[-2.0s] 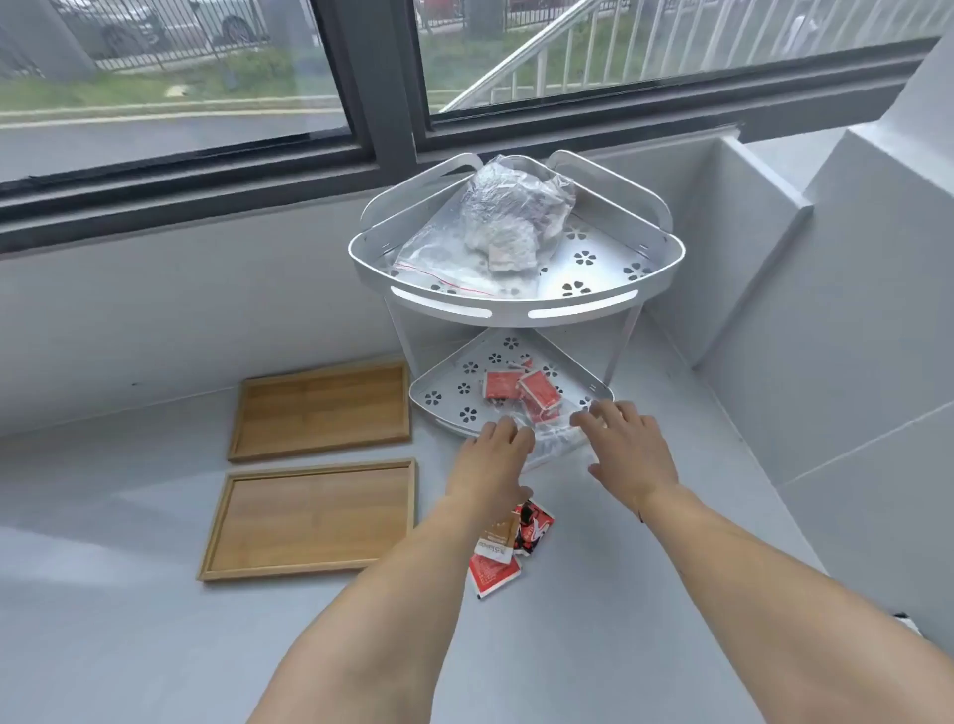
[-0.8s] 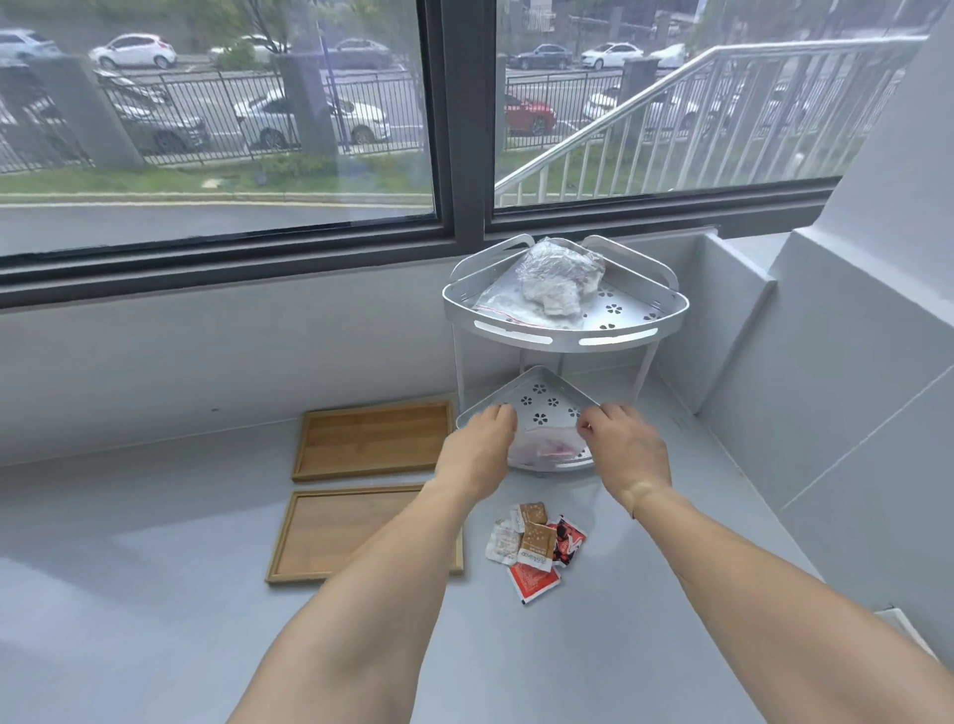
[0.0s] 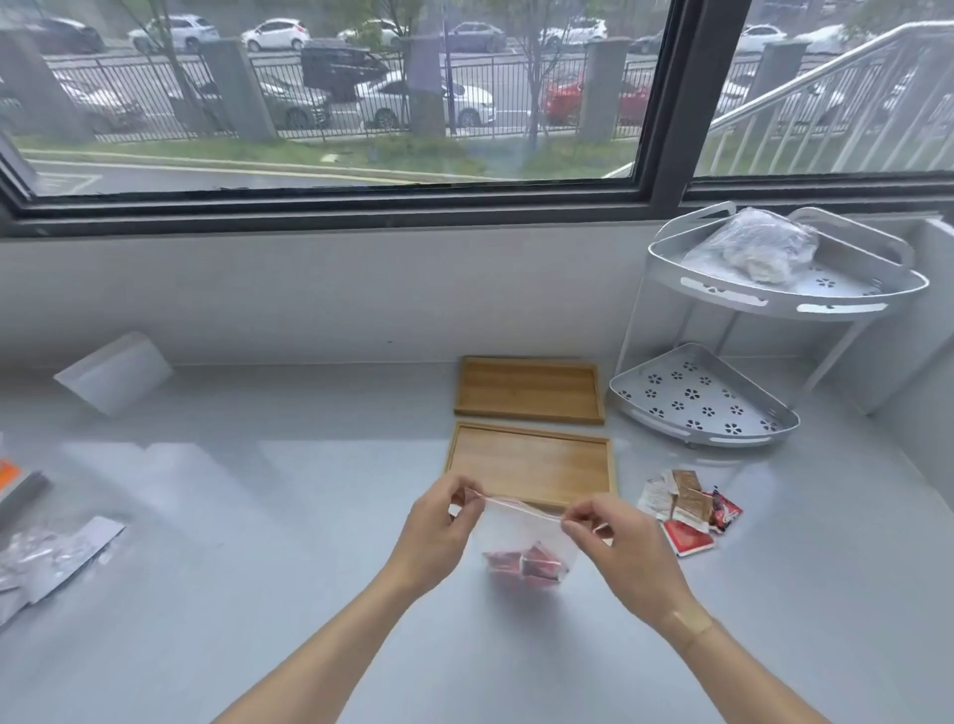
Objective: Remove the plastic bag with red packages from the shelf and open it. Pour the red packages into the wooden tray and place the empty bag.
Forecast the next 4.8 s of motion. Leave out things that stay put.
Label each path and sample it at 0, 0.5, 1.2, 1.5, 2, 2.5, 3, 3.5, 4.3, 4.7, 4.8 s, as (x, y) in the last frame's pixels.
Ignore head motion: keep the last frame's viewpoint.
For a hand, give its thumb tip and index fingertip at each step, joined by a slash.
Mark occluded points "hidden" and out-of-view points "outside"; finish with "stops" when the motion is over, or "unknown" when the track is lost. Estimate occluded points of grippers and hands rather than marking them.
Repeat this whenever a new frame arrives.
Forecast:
clear zip bag for red packets: (526, 543) (494, 576) (462, 593) (465, 606) (472, 604) (476, 603) (477, 608) (469, 583) (482, 567) (524, 526) (529, 519)
bunch of red packets: (526, 566) (498, 598) (477, 621) (487, 637) (493, 637) (496, 632) (497, 637) (486, 594) (481, 586) (529, 547) (526, 542)
left hand: (476, 500)/(482, 502) (468, 533)/(461, 512) (455, 581)/(458, 597) (464, 587)/(449, 607) (479, 588)/(457, 599) (472, 579)/(466, 595) (471, 578)/(464, 597) (419, 553)/(409, 567) (497, 508)/(481, 529) (478, 529)/(485, 538) (495, 557)/(505, 562)
right hand: (568, 530)/(566, 532) (530, 581)/(529, 578) (458, 588)/(464, 585) (458, 572)/(462, 588) (471, 574)/(472, 587) (469, 568)/(475, 590) (464, 566)/(476, 597) (517, 573)/(529, 593) (492, 543)/(495, 517) (518, 484)/(513, 491) (524, 478)/(521, 484)

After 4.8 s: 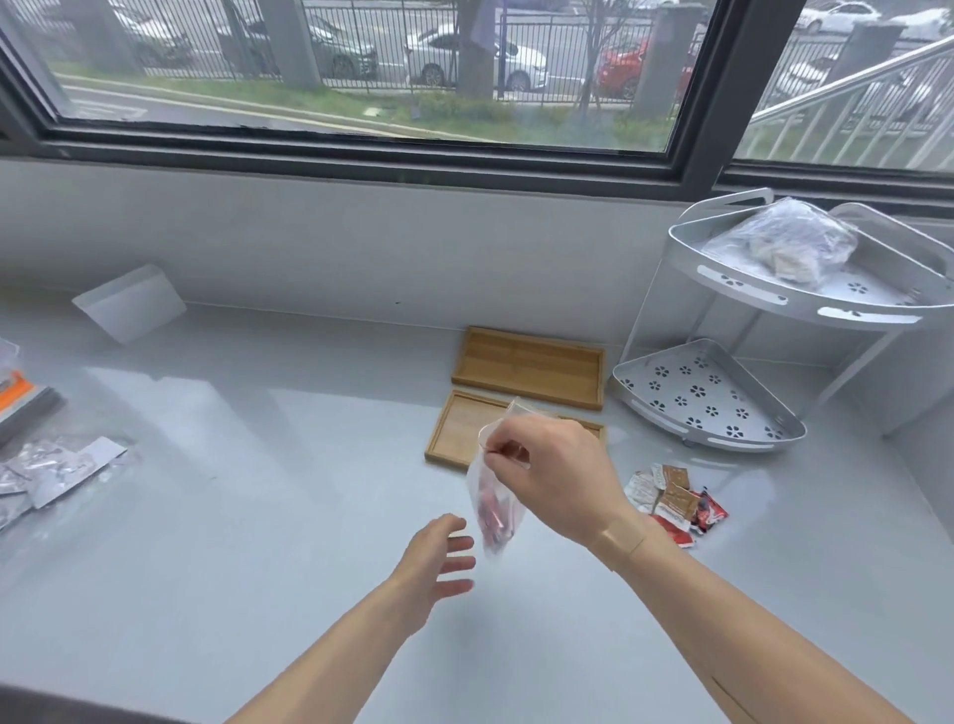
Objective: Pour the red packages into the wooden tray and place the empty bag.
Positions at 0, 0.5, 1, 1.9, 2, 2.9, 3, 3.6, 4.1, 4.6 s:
clear zip bag for red packets: (495, 493) (561, 442) (553, 394) (545, 354) (546, 350) (531, 331) (561, 347) (919, 533) outside outside
bunch of red packets: (496, 515) (469, 498) (450, 455) (490, 440) (492, 444) (495, 443) (512, 444) stops
left hand: (463, 525)/(474, 532) (458, 501)/(469, 504) (433, 433)/(440, 442) (458, 352)/(461, 364) (462, 344)/(465, 356) (444, 316)/(444, 327) (454, 331)/(455, 341) (664, 486)/(672, 474) (882, 618)/(889, 619) (921, 641)/(925, 629)
right hand: (494, 451)/(491, 456) (549, 434)/(549, 430) (570, 437)/(572, 434) (532, 442)/(539, 440) (525, 442)/(531, 439) (513, 421)/(517, 420) (542, 425)/(545, 422) (808, 594)/(823, 580) outside outside

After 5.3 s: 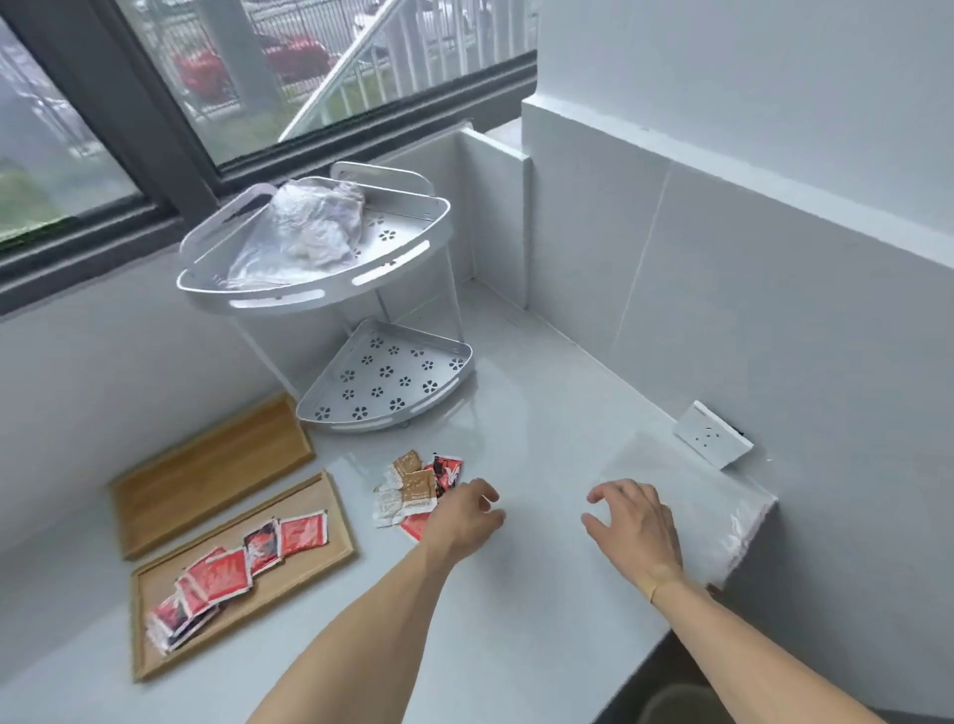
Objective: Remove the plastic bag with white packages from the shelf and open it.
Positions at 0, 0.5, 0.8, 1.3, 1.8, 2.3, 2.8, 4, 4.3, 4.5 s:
clear zip bag for white packets: (300, 234) (300, 234) (300, 234) (311, 234) (299, 218) (245, 213) (149, 342) (333, 643) (328, 640) (336, 654)
bunch of white and brown packets: (316, 227) (316, 227) (316, 227) (319, 226) (308, 215) (262, 246) (173, 378) (360, 671) (351, 672) (352, 681)
left hand: (496, 514)/(492, 500) (292, 488)/(285, 472) (191, 347)/(193, 336) (255, 278)/(243, 243) (243, 238)/(234, 225) (114, 140)/(102, 142) outside (299, 617)/(298, 618) (303, 633)/(313, 634) (307, 630)/(311, 647)
right hand: (583, 513)/(586, 499) (436, 388)/(444, 381) (362, 259)/(368, 249) (336, 266)/(329, 231) (322, 249)/(310, 208) (219, 110)/(233, 113) (125, 255)/(105, 241) (352, 632)/(337, 634) (330, 698)/(316, 655) (307, 635)/(315, 631)

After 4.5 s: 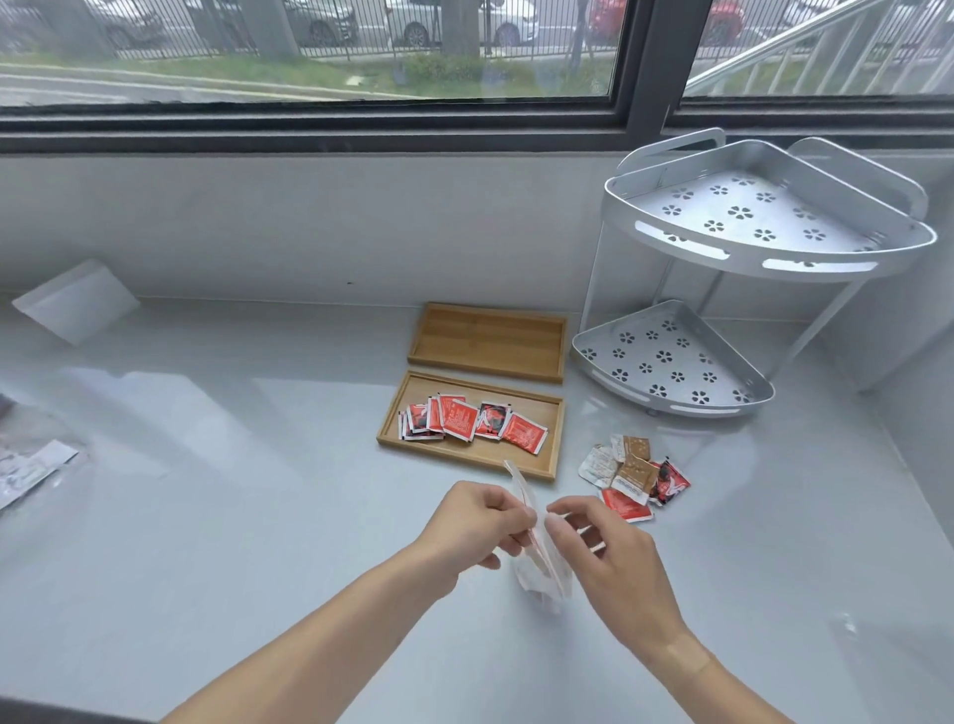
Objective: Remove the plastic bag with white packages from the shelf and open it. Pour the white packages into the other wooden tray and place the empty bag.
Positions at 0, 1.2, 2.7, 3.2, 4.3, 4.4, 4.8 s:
clear zip bag for white packets: (540, 545) (547, 560) (543, 538) (491, 500) (469, 342) (468, 329) (479, 309)
bunch of white and brown packets: (541, 575) (542, 595) (537, 550) (488, 523) (442, 379) (437, 354) (457, 327)
left hand: (535, 510)/(531, 525) (551, 535)/(548, 543) (489, 484)/(482, 487) (481, 448)/(477, 462) (415, 353)/(420, 361) (412, 330)/(415, 335) (433, 284)/(435, 294)
right hand: (549, 517)/(548, 517) (554, 527)/(551, 538) (621, 505)/(619, 501) (497, 474)/(496, 469) (525, 319)/(525, 320) (526, 318)/(527, 320) (528, 333)/(532, 332)

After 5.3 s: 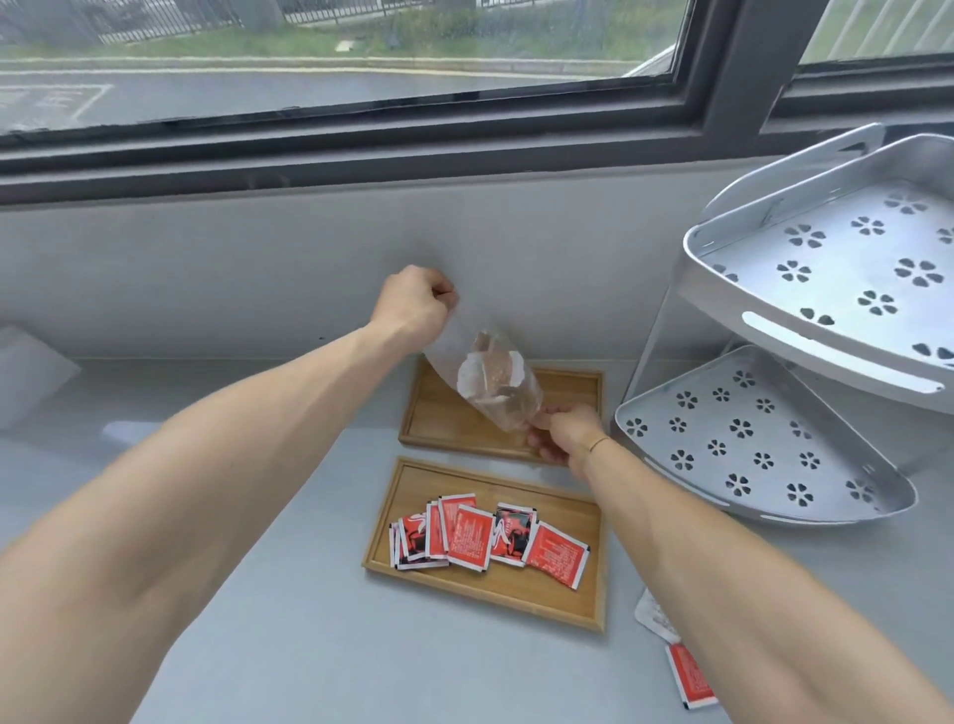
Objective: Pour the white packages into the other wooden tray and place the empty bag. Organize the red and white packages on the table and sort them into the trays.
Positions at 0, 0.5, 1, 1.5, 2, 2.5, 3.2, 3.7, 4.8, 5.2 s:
clear zip bag for white packets: (481, 366) (463, 341) (463, 340) (560, 471) outside outside outside outside stops
bunch of white and brown packets: (493, 381) (491, 414) (498, 415) (498, 410) stops
red sachet: (692, 676) (692, 676) (692, 676) (692, 676) (692, 676) (692, 676) (692, 676) hidden (714, 672) (694, 682)
red and black sachet: (768, 641) (768, 641) (768, 641) (768, 641) (768, 641) (768, 641) (768, 641) (768, 641) (767, 640) (755, 672)
brown and white sachet: (720, 628) (720, 628) (720, 628) (720, 628) (720, 628) (720, 628) (720, 628) (720, 628) (720, 628) (736, 639)
brown and white sachet: (708, 575) (708, 575) (708, 575) (708, 575) (708, 575) (708, 575) (708, 575) (708, 575) (708, 575) (757, 609)
white sachet: (653, 614) (653, 614) (653, 614) (653, 614) (653, 614) (653, 614) (653, 614) (653, 614) (662, 581) (668, 596)
left hand: (447, 294)/(452, 301) (433, 254)/(443, 261) (412, 254)/(422, 262) (472, 416)/(489, 422) (684, 666)/(686, 664) outside outside outside (709, 678)/(678, 626) (707, 691)/(675, 659)
right hand: (528, 416)/(533, 416) (502, 396)/(504, 394) (511, 399)/(516, 393) (632, 493)/(630, 488) outside outside outside outside (746, 655)/(760, 603) (733, 684)/(767, 650)

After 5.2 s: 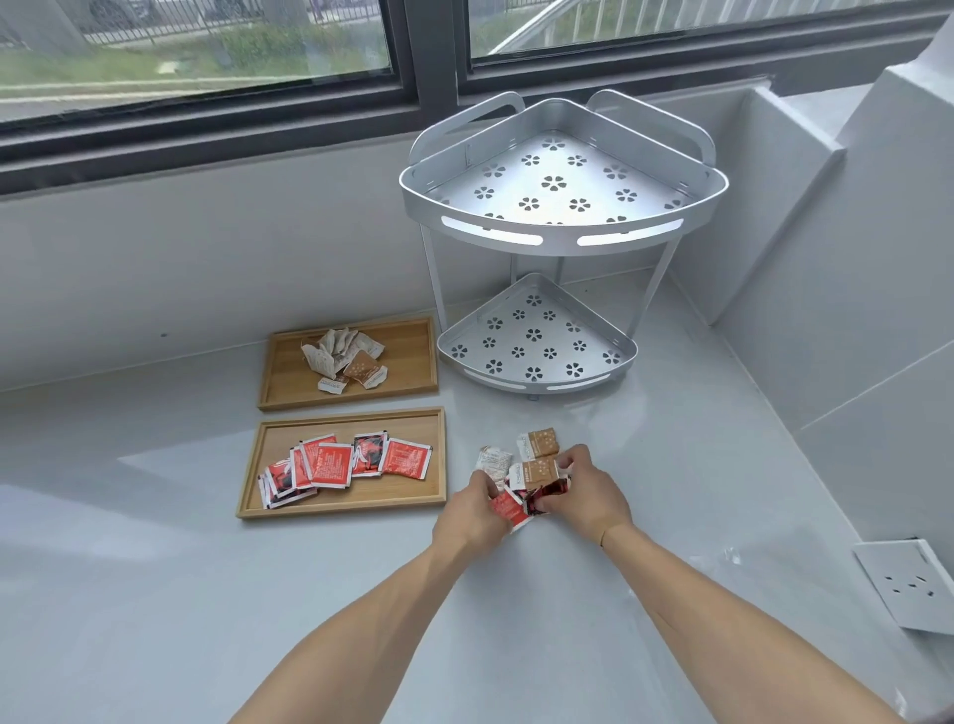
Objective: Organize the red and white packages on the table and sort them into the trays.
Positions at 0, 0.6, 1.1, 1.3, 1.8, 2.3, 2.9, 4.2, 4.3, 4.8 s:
red sachet: (510, 511) (517, 511) (519, 497) (523, 497) (521, 528) (528, 535) (533, 557) (333, 483) stops
red and black sachet: (550, 491) (563, 516) (559, 506) (557, 506) (569, 556) (583, 563) (579, 560) (382, 474) stops
red and black sachet: hidden hidden (532, 471) (528, 474) (531, 490) (541, 497) (536, 517) (344, 438) (342, 439) (339, 447)
brown and white sachet: (535, 473) (534, 470) (527, 448) (526, 447) (534, 450) stops
brown and white sachet: (538, 443) (531, 416) stops
left hand: (517, 511)/(496, 500) (517, 511)/(515, 491) (513, 494)/(514, 450) (520, 489)/(513, 441) (512, 526)/(520, 468) (526, 533)/(523, 510) (527, 530)/(518, 524) (336, 448)/(328, 429) (336, 450)/(328, 428) (345, 465)/(338, 448)
right hand: (537, 504)/(559, 476) (564, 522)/(551, 495) (557, 506)/(547, 455) (559, 506)/(542, 463) (571, 555)/(547, 512) (584, 564)/(571, 516) (582, 561)/(569, 520) (381, 466)/(391, 447) (383, 463)/(391, 444) (409, 477)/(419, 457)

